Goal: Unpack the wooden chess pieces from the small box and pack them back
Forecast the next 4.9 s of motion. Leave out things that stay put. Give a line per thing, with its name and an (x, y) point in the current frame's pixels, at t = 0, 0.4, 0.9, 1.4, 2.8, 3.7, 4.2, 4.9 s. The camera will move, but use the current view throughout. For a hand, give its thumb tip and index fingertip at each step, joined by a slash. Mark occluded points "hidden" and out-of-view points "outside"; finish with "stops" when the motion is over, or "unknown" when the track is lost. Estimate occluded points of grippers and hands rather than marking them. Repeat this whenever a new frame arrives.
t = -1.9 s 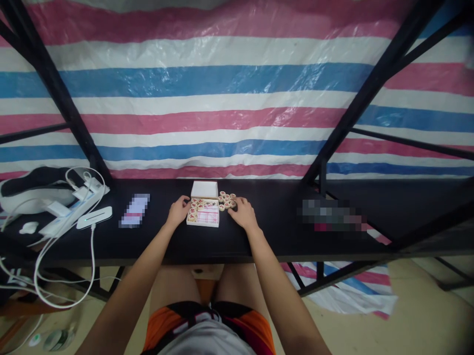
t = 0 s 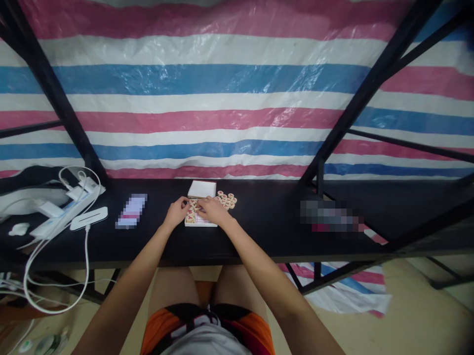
round wooden chess piece: (197, 207) (230, 209) (227, 208) (226, 209) hidden hidden hidden hidden
right hand: (198, 211)/(199, 208) (228, 211)/(229, 209) (225, 210)/(227, 210) (225, 209)/(225, 210) (237, 210)/(236, 206) (234, 209)/(232, 209) stops

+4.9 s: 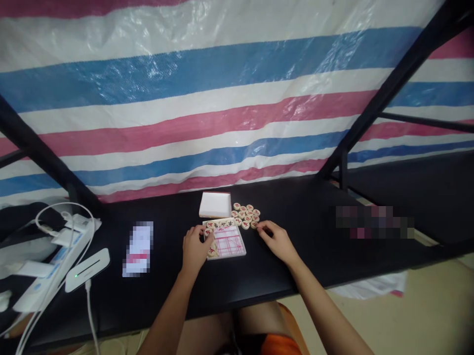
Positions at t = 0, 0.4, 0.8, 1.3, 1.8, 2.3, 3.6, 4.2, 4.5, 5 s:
left hand: (209, 234)/(207, 233) (210, 234)/(206, 231) (212, 233)/(207, 231) (213, 232)/(207, 229) (212, 232)/(209, 230) (254, 260)/(252, 256) (216, 247)/(213, 236) stops
right hand: (259, 228)/(256, 230) (262, 229)/(257, 230) (262, 230)/(257, 229) (263, 230)/(258, 229) (263, 228)/(259, 227) (256, 262)/(247, 253) (323, 234)/(350, 223) (324, 232)/(339, 219) (293, 231)/(294, 215) (252, 242)/(245, 240)

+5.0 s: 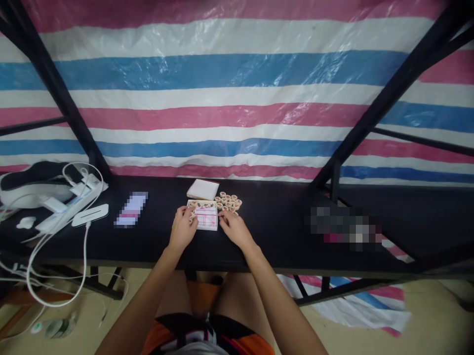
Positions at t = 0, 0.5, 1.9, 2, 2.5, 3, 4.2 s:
right hand: (222, 217)/(218, 216) (231, 216)/(227, 213) (231, 217)/(227, 215) (231, 217)/(227, 215) (233, 218)/(230, 214) stops

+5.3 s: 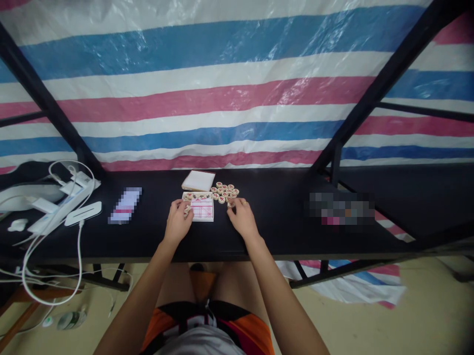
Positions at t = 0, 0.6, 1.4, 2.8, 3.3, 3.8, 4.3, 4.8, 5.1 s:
round wooden chess piece: hidden hidden hidden hidden hidden (184, 205) (231, 211) stops
left hand: (191, 210)/(191, 204) (191, 210)/(191, 204) (191, 211)/(191, 204) (191, 210)/(191, 204) (184, 210)/(187, 201) (178, 209)/(180, 202) (187, 210)/(188, 202) (188, 216)/(189, 207) (188, 216)/(189, 212)
right hand: (231, 207)/(228, 202) (309, 212)/(341, 208) (305, 223)/(304, 216) (231, 206)/(231, 201) (225, 202)/(226, 198) (188, 210)/(182, 207) (232, 213)/(232, 208) stops

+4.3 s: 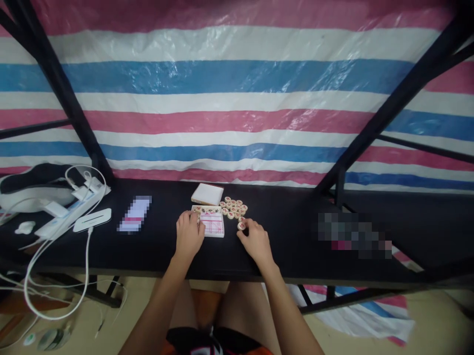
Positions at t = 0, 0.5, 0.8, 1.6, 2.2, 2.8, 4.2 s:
left hand: (198, 222)/(199, 214) (199, 229)/(200, 219) (199, 229)/(200, 225) (202, 228)/(202, 230) (205, 228)/(204, 235) (202, 227)/(207, 226) (198, 228)/(201, 224)
right hand: (242, 228)/(243, 224) (242, 228)/(239, 223) (242, 228)/(240, 221) (243, 228)/(241, 220) (243, 228)/(240, 221) (217, 234)/(213, 225) (249, 227)/(248, 222)

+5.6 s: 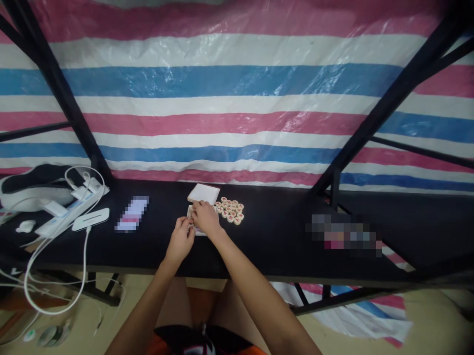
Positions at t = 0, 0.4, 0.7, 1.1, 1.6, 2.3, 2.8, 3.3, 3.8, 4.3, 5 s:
round wooden chess piece: (193, 209) (223, 231) (221, 227) (221, 223) (222, 221) (222, 221) (222, 221) (222, 221) (222, 221) (222, 221) hidden
right hand: (194, 211)/(193, 208) (225, 234)/(224, 234) (222, 233)/(219, 225) (223, 234)/(220, 223) (222, 234)/(219, 227) (224, 233)/(219, 230) (223, 233)/(222, 224) (226, 231)/(225, 226) (231, 230)/(230, 221) (227, 231)/(225, 220) (212, 222)/(208, 215)

